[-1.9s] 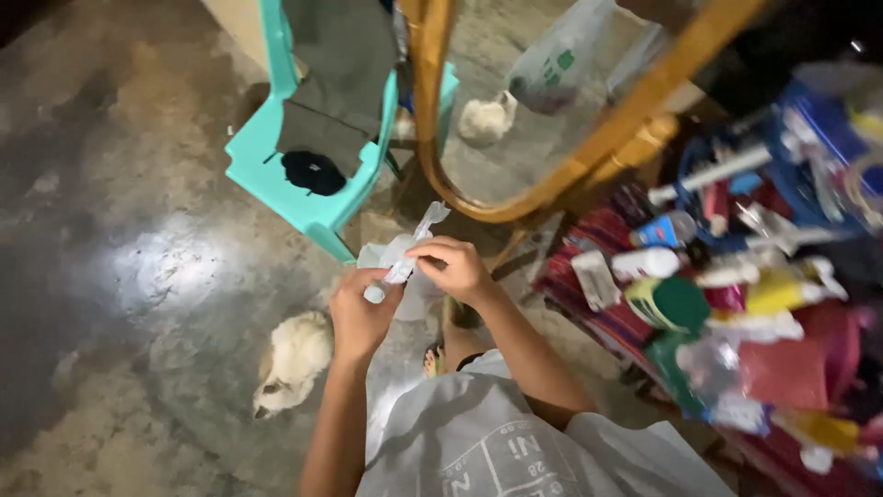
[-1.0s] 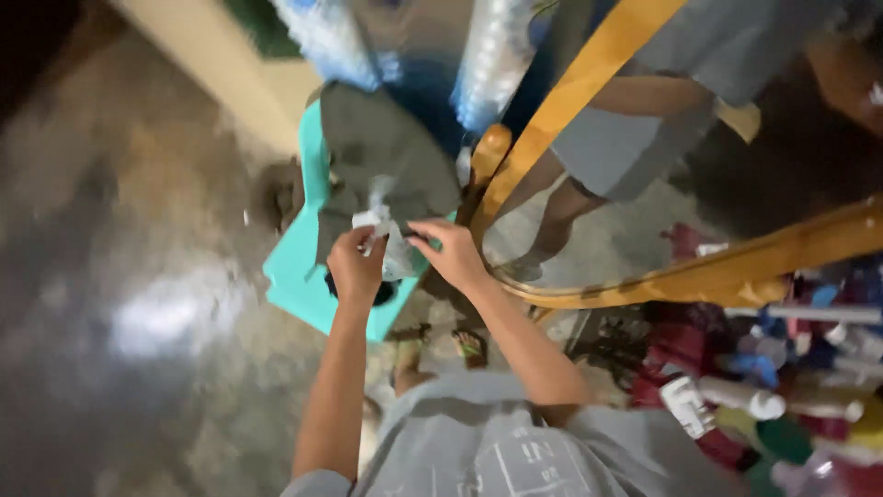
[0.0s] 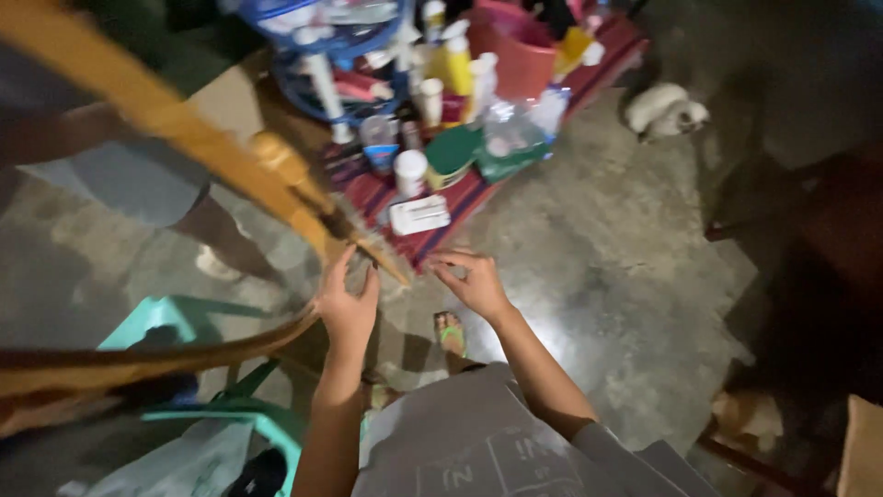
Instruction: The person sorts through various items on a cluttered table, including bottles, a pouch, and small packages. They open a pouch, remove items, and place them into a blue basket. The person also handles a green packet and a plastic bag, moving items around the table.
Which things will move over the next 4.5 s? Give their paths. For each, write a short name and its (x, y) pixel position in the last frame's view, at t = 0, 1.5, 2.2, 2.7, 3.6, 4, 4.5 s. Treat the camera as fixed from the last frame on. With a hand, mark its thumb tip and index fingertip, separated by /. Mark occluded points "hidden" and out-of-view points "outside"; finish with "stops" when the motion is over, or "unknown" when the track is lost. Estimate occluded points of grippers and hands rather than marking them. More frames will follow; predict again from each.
left hand: (368, 264)/(348, 243) (416, 174)/(417, 147) (400, 125)/(401, 113) (399, 129)/(401, 124) (410, 130)/(399, 125) (410, 124)/(404, 116) (407, 122)/(400, 125)
right hand: (433, 266)/(427, 258) (440, 159)/(444, 115) (456, 170)/(437, 126) (460, 143)/(457, 109) (474, 129)/(477, 101) (473, 132)/(476, 106) (472, 135)/(472, 109)

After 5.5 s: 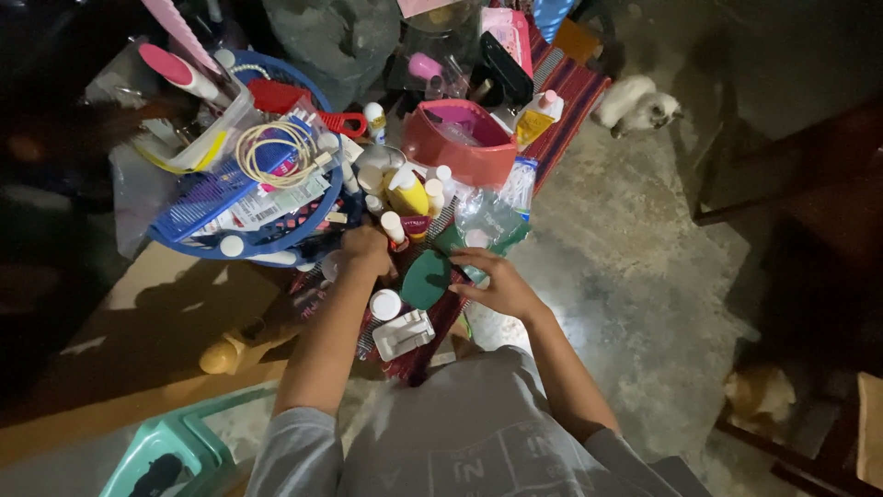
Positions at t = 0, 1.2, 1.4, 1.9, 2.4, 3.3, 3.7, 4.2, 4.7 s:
small pink bottle: (386, 265) (368, 231) stops
small blue tube: hidden (354, 296) (354, 296) (354, 296) (354, 296) (362, 251) stops
dark flat packet: (309, 297) (309, 297) (309, 297) (309, 297) (309, 297) (309, 297) (309, 297) (324, 315) (312, 339)
left hand: (381, 258)/(373, 248) (362, 233)/(368, 230) (362, 233)/(370, 221) (351, 281)/(332, 269) (355, 293)/(341, 288) (338, 254)/(344, 245) (308, 309)/(309, 298) (330, 336)/(326, 330) (324, 348)/(312, 344)
right hand: (451, 289)/(448, 259) (454, 299)/(449, 272) (455, 300)/(453, 271) (447, 293)/(443, 270) (451, 295)/(448, 271) (455, 293)/(453, 271) (438, 301)/(433, 280) (447, 300)/(448, 283) (404, 345)/(391, 326)

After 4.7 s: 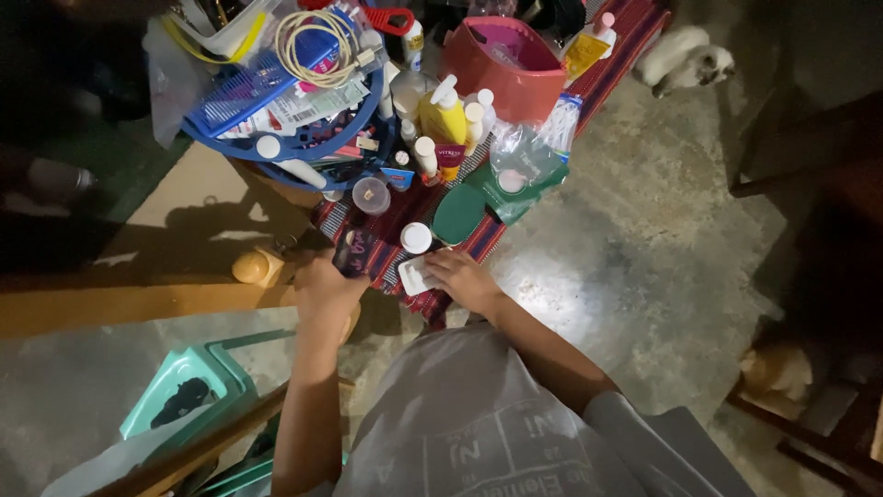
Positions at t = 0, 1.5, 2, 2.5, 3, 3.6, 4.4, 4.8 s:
dark flat packet: (355, 254) (559, 81) (532, 8) (557, 61) (542, 64) (551, 82) (534, 66) (534, 66)
white rectangular case: (421, 273) (418, 256) stops
pink open pouch: (502, 66) (502, 66) (513, 69) (525, 74) (529, 71) (523, 65) (528, 59) (528, 59)
yellow comb: (584, 54) (584, 54) (584, 54) (584, 54) (584, 54) (584, 54) (584, 54) (614, 46)
left hand: (361, 273)/(347, 270) (536, 99)/(534, 80) (520, 28)/(515, 12) (540, 43)/(544, 44) (525, 47)/(536, 39) (534, 87)/(546, 69) (545, 84)/(551, 77) (556, 109)/(563, 103)
right hand: (434, 286)/(422, 266) (590, 74)/(585, 54) (556, 64)/(552, 49) (553, 90)/(562, 55) (551, 91)/(564, 54) (550, 97)/(564, 57) (613, 51)/(637, 30) (646, 31)/(642, 25)

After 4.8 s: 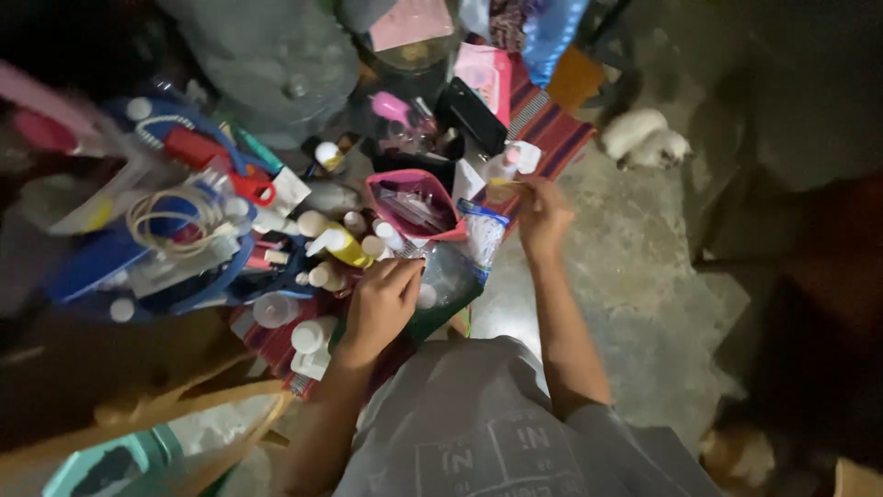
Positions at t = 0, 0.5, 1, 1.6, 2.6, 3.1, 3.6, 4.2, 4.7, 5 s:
yellow comb: (502, 188) (315, 315) outside outside outside outside outside outside stops
blue comb: (103, 262) (103, 262) (103, 262) (103, 262) (103, 262) (103, 262) (112, 241) (124, 208) (129, 212) (70, 248)
light pink comb: (48, 97) (48, 97) (48, 97) (48, 97) (47, 124) (37, 133) stops
left hand: (417, 269)/(424, 264) (343, 302)/(333, 291) (15, 362)/outside outside outside (81, 148)/(13, 114) (30, 235)/outside (132, 272)/(129, 270) (127, 296)/(52, 274) outside
right hand: (525, 183)/(518, 181) (354, 291)/(330, 287) (126, 250)/(95, 241) (96, 194)/(59, 184) (66, 174)/(39, 147) (73, 155)/(9, 116) (192, 201)/(182, 187) (152, 173)/(153, 172) (198, 162)/(191, 158) (157, 194)/(148, 175)

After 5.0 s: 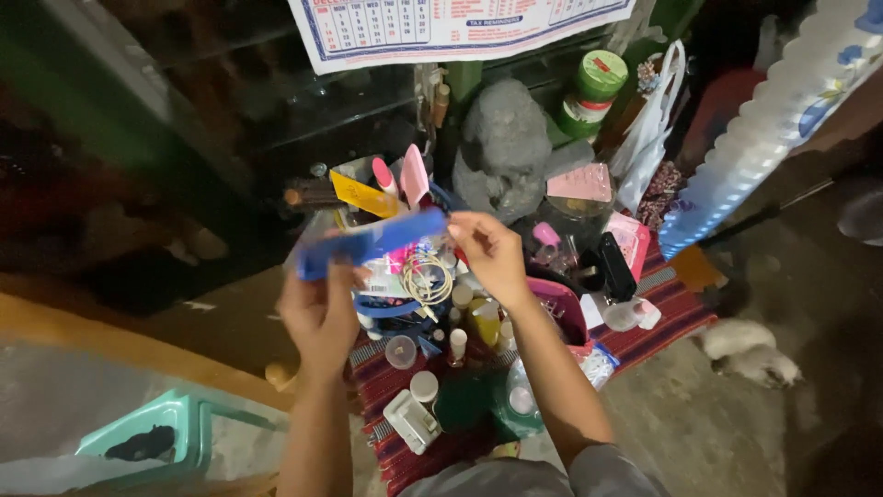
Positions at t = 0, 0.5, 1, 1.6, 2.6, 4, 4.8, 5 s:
blue comb: (373, 242) (358, 228) (398, 209) hidden (416, 189) stops
red comb with loop handle: (434, 220) (434, 220) (434, 220) (457, 213) (423, 144) (411, 208) stops
light pink comb: (414, 175) (377, 166) (390, 178) (399, 160) (370, 159) (402, 182) stops
coiled white cable: (428, 279) (428, 279) (428, 279) (428, 279) (428, 279) (428, 279) (440, 306) (433, 324)
left hand: (339, 259)/(338, 241) (339, 227)/(334, 208) (392, 220)/(389, 204) (428, 187)/(420, 178) (371, 189)/(372, 162) (404, 270)/(419, 244) (420, 299)/(418, 282) (428, 325)/(419, 303)
right hand: (447, 230)/(449, 217) (417, 206)/(396, 172) (445, 198)/(421, 173) (473, 231)/(470, 223) (438, 120)/(439, 115) (441, 250)/(439, 244) (442, 293)/(443, 284) (437, 313)/(439, 298)

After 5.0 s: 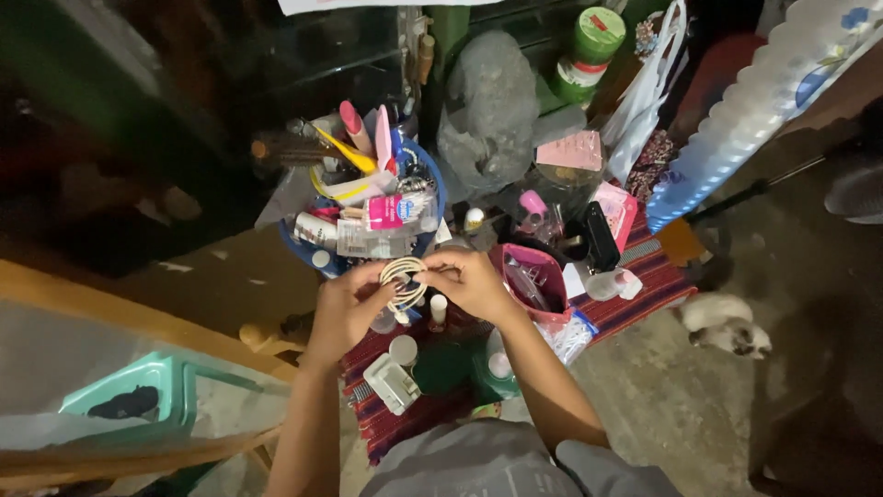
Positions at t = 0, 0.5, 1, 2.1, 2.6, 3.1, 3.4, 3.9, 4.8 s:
coiled white cable: (403, 284) (339, 338) (359, 344) hidden hidden hidden (369, 357) stops
clear and pink cotton swab packet: (396, 211) (396, 211) (396, 211) (407, 237) (426, 270) (457, 277) (472, 278) (454, 290) (444, 295)
left hand: (405, 288)/(397, 267) (338, 344)/(334, 334) (350, 335)/(349, 337) (395, 252)/(388, 232) (405, 271)/(401, 264) (419, 272)/(417, 251) (465, 279)/(467, 271) (465, 306)/(439, 265) (429, 289)/(432, 289)
right hand: (416, 276)/(419, 262) (413, 258)/(405, 245) (421, 247)/(416, 238) (426, 233)/(414, 231) (458, 255)/(458, 241) (491, 268)/(489, 267) (488, 267)/(482, 268) (470, 300)/(478, 284) (459, 300)/(456, 294)

